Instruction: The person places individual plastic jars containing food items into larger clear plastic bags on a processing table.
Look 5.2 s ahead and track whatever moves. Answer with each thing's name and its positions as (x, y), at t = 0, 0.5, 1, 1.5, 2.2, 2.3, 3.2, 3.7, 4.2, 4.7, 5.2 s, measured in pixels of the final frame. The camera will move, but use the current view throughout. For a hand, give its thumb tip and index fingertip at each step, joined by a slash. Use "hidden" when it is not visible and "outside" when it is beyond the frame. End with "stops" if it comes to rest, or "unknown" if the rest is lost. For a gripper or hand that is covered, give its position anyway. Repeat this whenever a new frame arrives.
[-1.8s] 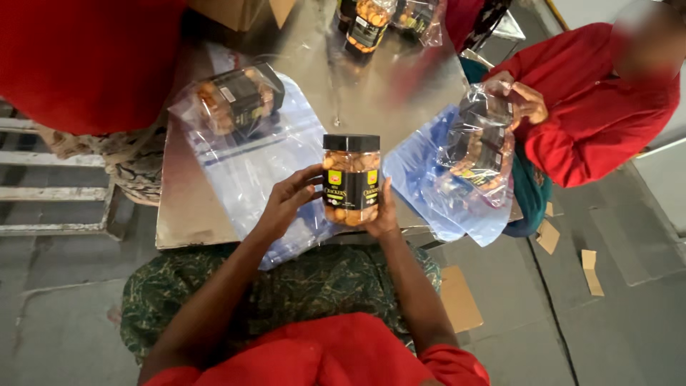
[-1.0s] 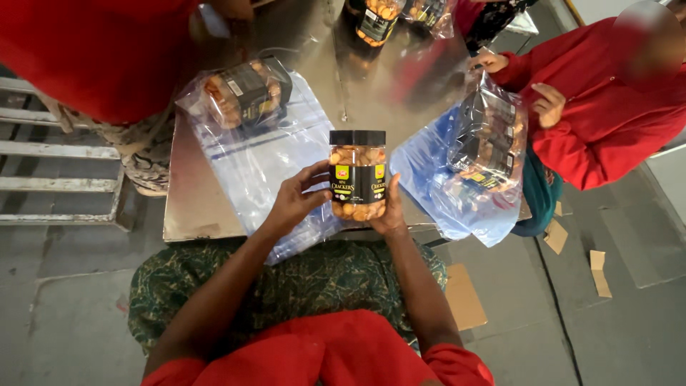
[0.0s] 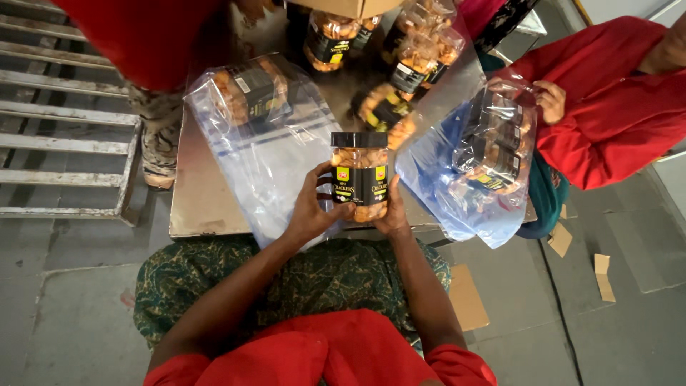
cracker jar with black lid: (359, 177) (359, 176) (360, 177) (360, 176) (333, 172) (340, 177) (335, 180) (338, 178) (337, 189) stops
left hand: (354, 208)/(330, 162) (354, 209)/(330, 162) (354, 212)/(328, 161) (355, 215)/(329, 160) (345, 205)/(318, 144) (340, 207)/(322, 146) (347, 208)/(307, 149) (351, 207)/(309, 148) (338, 225)/(321, 141) (349, 208)/(310, 149) (345, 218)/(316, 150)
right hand: (398, 177)/(364, 171) (397, 177)/(363, 171) (397, 177)/(365, 169) (396, 178)/(364, 171) (329, 213)/(366, 173) (354, 202)/(387, 157) (315, 203)/(336, 154) (314, 202)/(337, 156) (346, 227)/(325, 173) (318, 209)/(332, 160) (345, 212)/(344, 156)

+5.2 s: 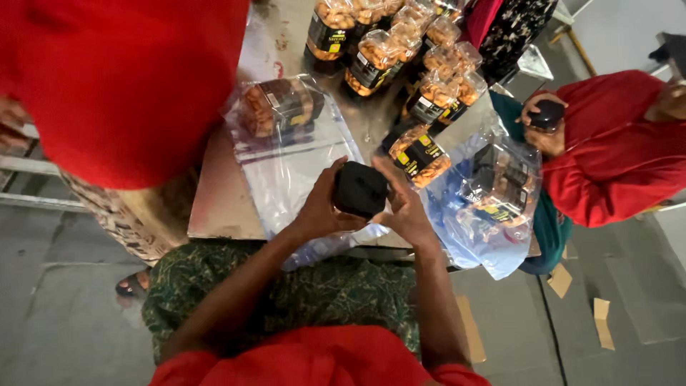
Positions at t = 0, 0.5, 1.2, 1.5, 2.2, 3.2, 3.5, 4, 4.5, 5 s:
left hand: (364, 224)/(343, 157) (374, 216)/(342, 159) (367, 210)/(340, 144) (357, 217)/(344, 150) (355, 212)/(346, 155) (356, 235)/(356, 168) (355, 238)/(355, 167) (357, 235)/(356, 169) (359, 231)/(351, 171) (363, 227)/(346, 172)
right hand: (369, 218)/(371, 164) (347, 210)/(366, 166) (371, 232)/(385, 213) (367, 232)/(388, 190) (359, 225)/(378, 192) (361, 240)/(356, 184) (356, 245)/(351, 184) (356, 242)/(349, 185) (348, 235)/(354, 181) (341, 228)/(357, 176)

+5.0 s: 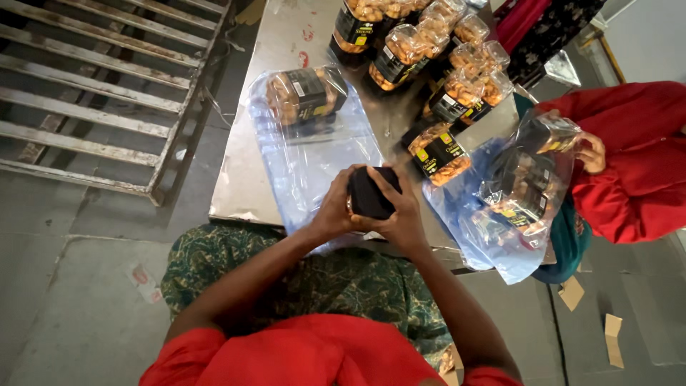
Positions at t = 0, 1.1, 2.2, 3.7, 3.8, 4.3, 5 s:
cracker jar with black lid: (373, 193) (372, 188) (383, 192) (412, 234) (413, 264) (388, 233) (336, 153)
clear plastic bag: (318, 147) (318, 147) (318, 147) (318, 147) (323, 156) (329, 154) (327, 159)
left hand: (374, 221)/(358, 166) (379, 215)/(358, 161) (374, 221)/(357, 161) (339, 239)/(341, 231) (335, 234)/(341, 219) (342, 233)/(364, 202) (350, 248)/(372, 220)
right hand: (352, 221)/(370, 169) (350, 213)/(375, 165) (356, 213)/(384, 171) (431, 245)/(409, 224) (438, 271)/(397, 246) (391, 230)/(388, 210) (341, 150)/(365, 141)

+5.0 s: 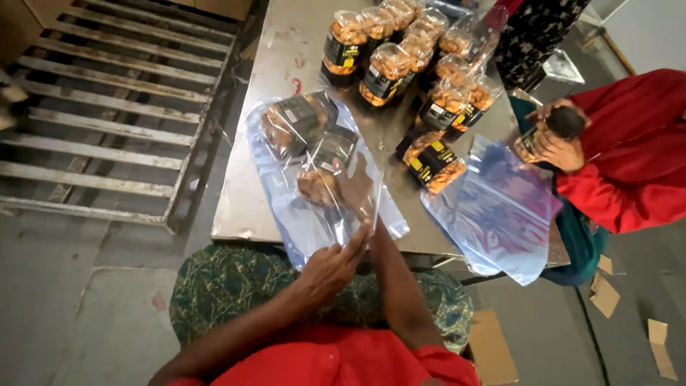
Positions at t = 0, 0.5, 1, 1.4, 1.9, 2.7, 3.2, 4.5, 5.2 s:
cracker jar with black lid: (327, 165) (320, 142) (310, 143) stops
cracker jar with black lid: (432, 162) (432, 162) (432, 162) (432, 162) (430, 155) (419, 180) (390, 200) stops
left hand: (346, 257)/(365, 228) (348, 260)/(365, 234) (340, 259)/(362, 230) (344, 273)/(364, 241) (352, 291)/(373, 275) (364, 263)/(382, 251) (385, 233)/(379, 170) (383, 214)/(362, 167) (390, 233)/(368, 173)
right hand: (335, 162)/(358, 153) (322, 158)/(340, 148) (412, 223)/(421, 213) (440, 192)/(475, 167) (421, 184)/(463, 158) (413, 217)/(464, 193) (409, 211)/(369, 210) (359, 206)/(394, 177) (370, 225)/(386, 182)

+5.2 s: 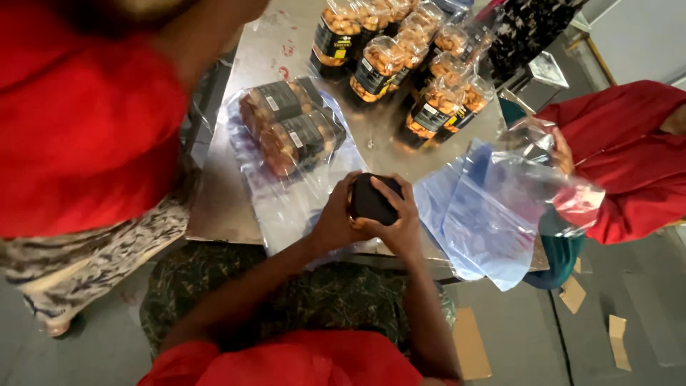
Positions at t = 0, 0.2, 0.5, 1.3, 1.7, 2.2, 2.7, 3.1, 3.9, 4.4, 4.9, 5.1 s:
cracker jar with black lid: (375, 200) (376, 201) (373, 201) (368, 209) (367, 207) (370, 203) (371, 204) (371, 204) (369, 207) (362, 213) (364, 212) (375, 203)
left hand: (378, 233)/(357, 173) (378, 236)/(359, 176) (377, 233)/(357, 179) (365, 242)/(363, 180) (368, 237)/(358, 180) (373, 237)/(354, 177) (376, 237)/(355, 176) (375, 233)/(354, 176) (364, 239)/(351, 173) (366, 231)/(359, 181) (319, 200)/(332, 180) (337, 248)/(336, 205)
right hand: (358, 224)/(375, 182) (350, 217)/(379, 183) (346, 210)/(381, 183) (359, 242)/(363, 192) (352, 233)/(365, 188) (361, 224)/(369, 185) (362, 227)/(374, 189) (359, 225)/(376, 189) (369, 235)/(382, 201) (343, 241)/(371, 207) (347, 237)/(385, 202) (359, 230)/(402, 198)

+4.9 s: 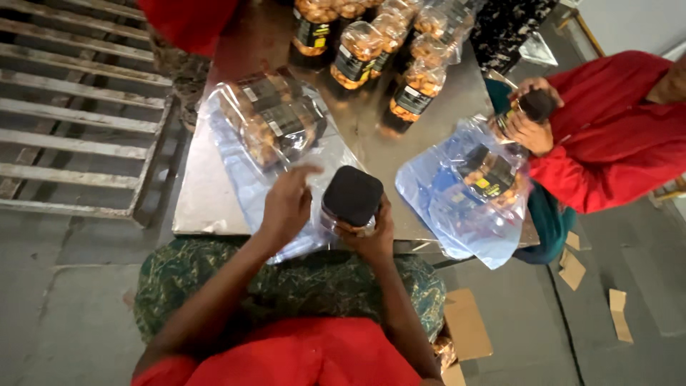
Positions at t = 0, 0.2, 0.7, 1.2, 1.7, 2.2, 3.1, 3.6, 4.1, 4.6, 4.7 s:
cracker jar with black lid: (284, 130) (284, 130) (284, 130) (284, 130) (284, 130) (284, 130) (284, 130) (284, 130) (273, 120) (465, 107) (509, 108)
cracker jar with black lid: (353, 199) (363, 190) (382, 204) (397, 259) (359, 234) (324, 171) (307, 161) (312, 154) (295, 149) (495, 156) (530, 149)
cracker jar with black lid: (259, 96) (259, 96) (259, 96) (259, 96) (259, 96) (259, 96) (259, 96) (259, 96) (252, 92) (445, 59) (491, 66)
clear plastic bag: (287, 149) (287, 149) (285, 149) (295, 149) (295, 149) (293, 148) (294, 144) (296, 141) (281, 134) (494, 121) (526, 117)
left hand: (305, 191)/(317, 169) (327, 238)/(322, 195) (318, 234)/(319, 227) (320, 227)/(321, 220) (324, 228)/(345, 190) (325, 234)/(346, 205) (322, 235)/(346, 205) (307, 195)/(311, 192) (307, 204)/(312, 196) (306, 212)/(305, 190) (306, 212)/(305, 190)
right hand: (337, 227)/(373, 188) (349, 218)/(391, 183) (378, 221)/(409, 188) (423, 256)/(402, 241) (362, 225)/(366, 206) (328, 180)/(322, 166) (332, 199)/(336, 175) (335, 226)/(357, 172) (317, 157)/(321, 133) (488, 157)/(536, 149) (514, 146)/(583, 145)

